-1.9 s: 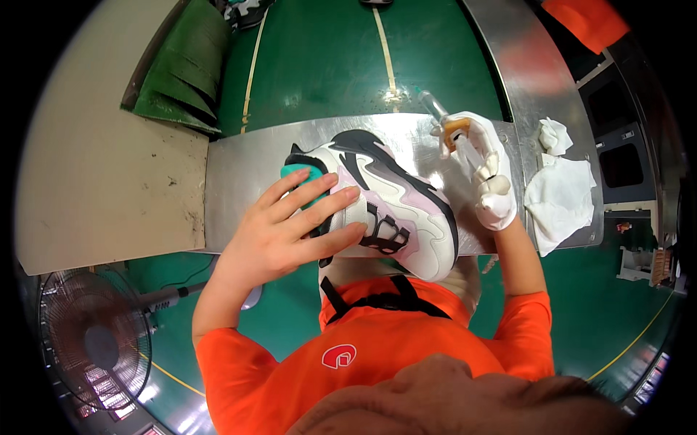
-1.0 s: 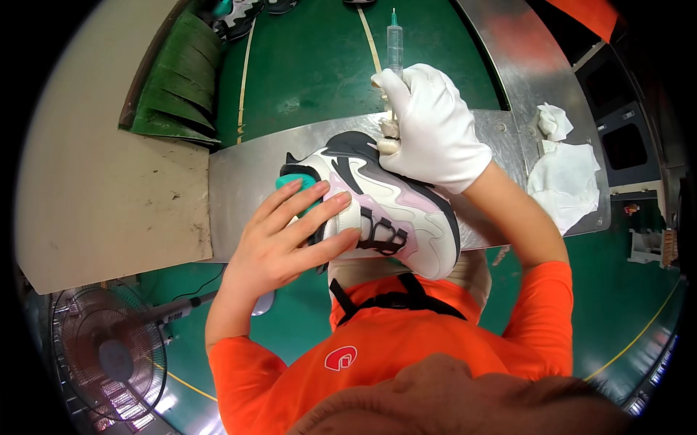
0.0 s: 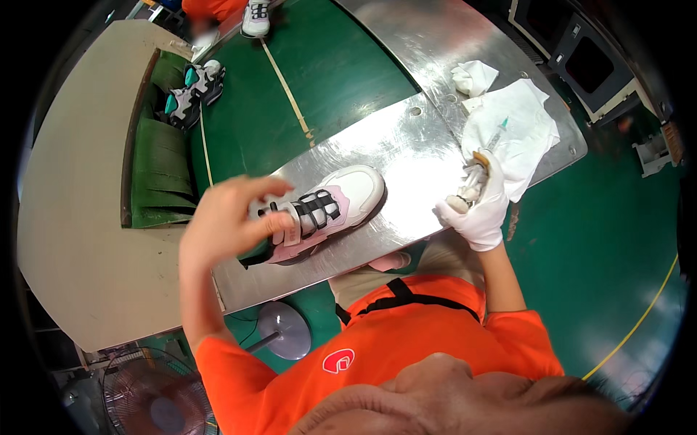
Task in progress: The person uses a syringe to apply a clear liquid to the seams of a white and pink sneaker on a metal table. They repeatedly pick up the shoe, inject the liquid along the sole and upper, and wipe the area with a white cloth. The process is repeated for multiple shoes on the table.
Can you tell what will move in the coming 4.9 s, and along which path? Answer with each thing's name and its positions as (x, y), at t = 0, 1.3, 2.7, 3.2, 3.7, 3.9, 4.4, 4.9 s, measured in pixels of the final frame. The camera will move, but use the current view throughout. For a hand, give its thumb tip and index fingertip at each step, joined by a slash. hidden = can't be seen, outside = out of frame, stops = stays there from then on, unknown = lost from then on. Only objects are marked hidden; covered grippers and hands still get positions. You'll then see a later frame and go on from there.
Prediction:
white and pink sneaker: (318, 214) (280, 264) (252, 221) (254, 215) (349, 244) (380, 228) (407, 238) (381, 208)
clear syringe with green tip: (484, 160) (371, 182) (300, 171) (290, 147) (247, 25) outside outside outside
left hand: (293, 216)/(289, 186) (263, 209)/(271, 161) (212, 183)/(222, 154) (218, 181)/(226, 152) (367, 195)/(338, 134) (400, 172)/(359, 131) (427, 166)/(390, 138) (399, 145)/(356, 117)
right hand: (438, 197)/(480, 151) (513, 246)/(400, 156) (363, 180)/(315, 157) (351, 171)/(300, 144) (238, 126)/(248, 20) (344, 40)/outside (355, 59)/outside (417, 29)/outside

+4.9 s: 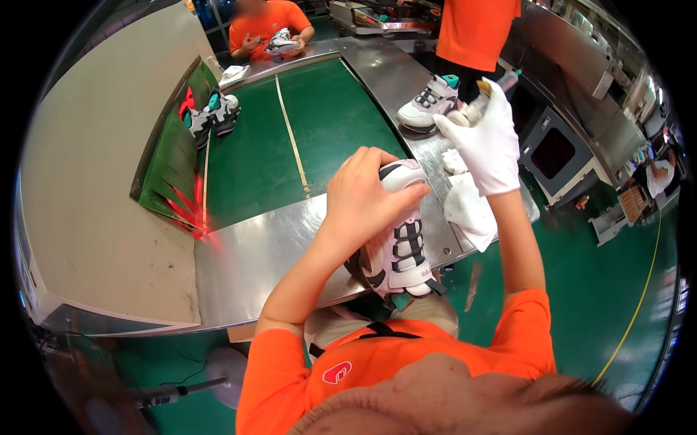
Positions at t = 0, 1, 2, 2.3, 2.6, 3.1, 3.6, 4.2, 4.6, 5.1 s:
white and pink sneaker: (399, 231) (328, 100) (321, 81) (321, 81) (321, 81) (321, 81) (321, 81) hidden hidden hidden
white and pink sneaker: (428, 107) (428, 107) (423, 108) (407, 115) (384, 204) (381, 233) (346, 266) (339, 261) (335, 257) (330, 258)
clear syringe with green tip: (490, 96) (471, 216) (469, 204) (472, 203) (471, 206) (466, 215) (467, 219) (439, 229) (393, 231) (400, 237)
left hand: (418, 189)/(392, 166) (293, 77)/(293, 83) (416, 100)/(430, 97) (385, 108)/(402, 100) (338, 201)/(371, 179) (333, 240)/(351, 199) (327, 297)/(330, 289) (330, 293)/(336, 287) (331, 284)/(336, 278) (332, 284)/(335, 278)
right hand: (441, 119)/(486, 84) (433, 248)/(468, 213) (445, 231)/(465, 201) (470, 224)/(469, 197) (461, 229)/(468, 199) (444, 242)/(457, 210) (456, 253)/(463, 212) (472, 235)/(446, 227) (478, 223)/(420, 232) (483, 234)/(422, 228)

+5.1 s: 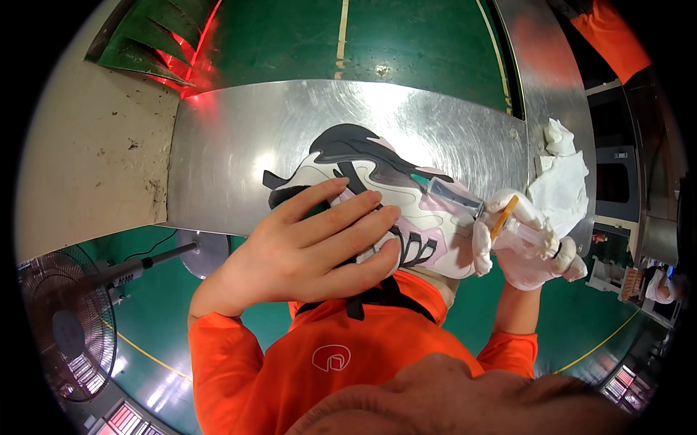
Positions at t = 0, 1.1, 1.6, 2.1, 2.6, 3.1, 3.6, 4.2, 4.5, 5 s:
white and pink sneaker: (381, 201) (396, 207) (398, 209) (400, 211) (403, 215) (393, 223) (397, 217) (392, 214) (392, 217) (390, 221)
clear syringe with green tip: (479, 208) (498, 221) (510, 238) (499, 246) (508, 261) (544, 223) (449, 122) (426, 117) (430, 115) (485, 114)
left hand: (369, 246)/(381, 247) (366, 244)/(377, 241) (362, 243)/(379, 240) (360, 251)/(372, 239) (349, 251)/(371, 241) (352, 257)/(364, 252) (362, 254)/(376, 248) (364, 255)/(378, 246) (364, 254)/(377, 245) (338, 259)/(365, 250)
right hand: (564, 276)/(516, 223) (576, 315)/(545, 250) (581, 312)/(520, 239) (550, 312)/(515, 250) (558, 327)/(510, 259) (554, 316)/(543, 218) (477, 197)/(433, 172) (459, 192)/(416, 174) (466, 192)/(428, 176) (490, 198)/(471, 166)

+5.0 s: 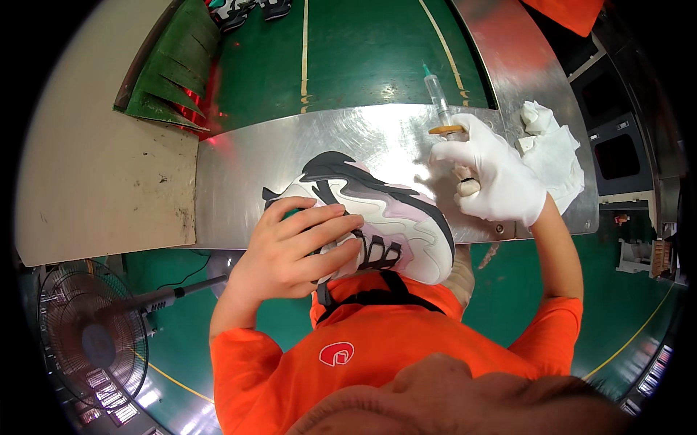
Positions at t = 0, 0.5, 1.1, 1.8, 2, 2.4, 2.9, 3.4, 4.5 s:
white and pink sneaker: (368, 220) (366, 219) (366, 221) (376, 213) (379, 214) (379, 217) (380, 218) (376, 218) (389, 207)
clear syringe with green tip: (441, 112) (366, 85) (390, 91) (549, 210) (550, 229) (515, 253) (509, 245) (485, 177) (560, 247)
left hand: (328, 256)/(349, 245) (333, 255)/(350, 247) (331, 257)/(351, 248) (344, 252)/(358, 239) (340, 255)/(357, 233) (347, 266)/(353, 243) (350, 266)/(354, 240) (350, 267)/(354, 243) (356, 253)/(362, 229)
right hand: (465, 187)/(438, 161) (378, 156)/(369, 125) (420, 156)/(395, 128) (528, 252)/(549, 196) (530, 273)/(551, 221) (551, 320)/(525, 254) (547, 324)/(508, 236) (511, 247)/(491, 170) (546, 305)/(558, 245)

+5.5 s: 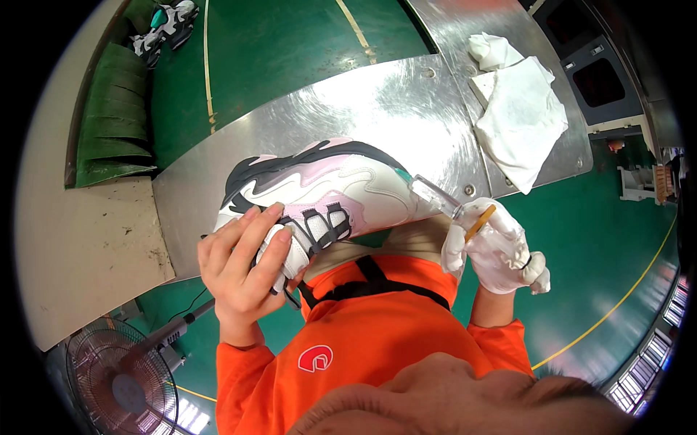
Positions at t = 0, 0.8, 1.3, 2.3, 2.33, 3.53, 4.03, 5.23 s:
white and pink sneaker: (316, 198) (315, 203) (316, 213) (332, 185) (331, 184) (322, 222) (318, 221) (282, 146)
clear syringe with green tip: (457, 211) (462, 225) (462, 242) (420, 238) (420, 234) (478, 158) (423, 153) (479, 134)
left hand: (298, 256)/(280, 231) (300, 265)/(290, 244) (300, 271)/(306, 257) (291, 235)/(282, 188) (289, 230)/(280, 183) (285, 272)/(291, 244) (284, 276)/(285, 238) (359, 128)/(362, 119)
right hand: (529, 287)/(472, 215) (534, 308)/(458, 225) (520, 328)/(457, 237) (413, 331)/(415, 249) (411, 329)/(413, 248) (447, 251)/(477, 167) (396, 248)/(411, 169) (426, 166)/(476, 122)

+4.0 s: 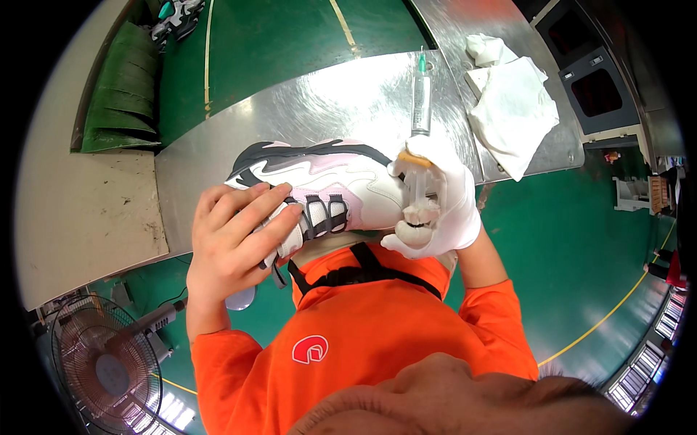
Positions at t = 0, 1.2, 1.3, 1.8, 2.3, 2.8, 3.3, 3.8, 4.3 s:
white and pink sneaker: (318, 192) (287, 125) (282, 125) (220, 185) (311, 183) (311, 144) (314, 154) (317, 168) (326, 206)
clear syringe with green tip: (420, 130) (474, 123) (472, 122) (466, 117) (463, 112) (456, 108) (460, 112) stops
left hand: (280, 247)/(285, 206) (361, 113)/(364, 106) (345, 98)/(360, 89) (203, 143)/(201, 66) (271, 157)/(278, 79) (280, 125)/(297, 63) (280, 131)/(299, 66) (279, 151)/(297, 79) (299, 184)/(308, 98)
right hand: (392, 223)/(409, 141) (423, 150)/(471, 112) (424, 145)/(473, 110) (419, 136)/(463, 104) (417, 129)/(459, 102) (412, 125)/(455, 97) (415, 132)/(457, 102) (414, 136)/(453, 104) (417, 136)/(461, 106)

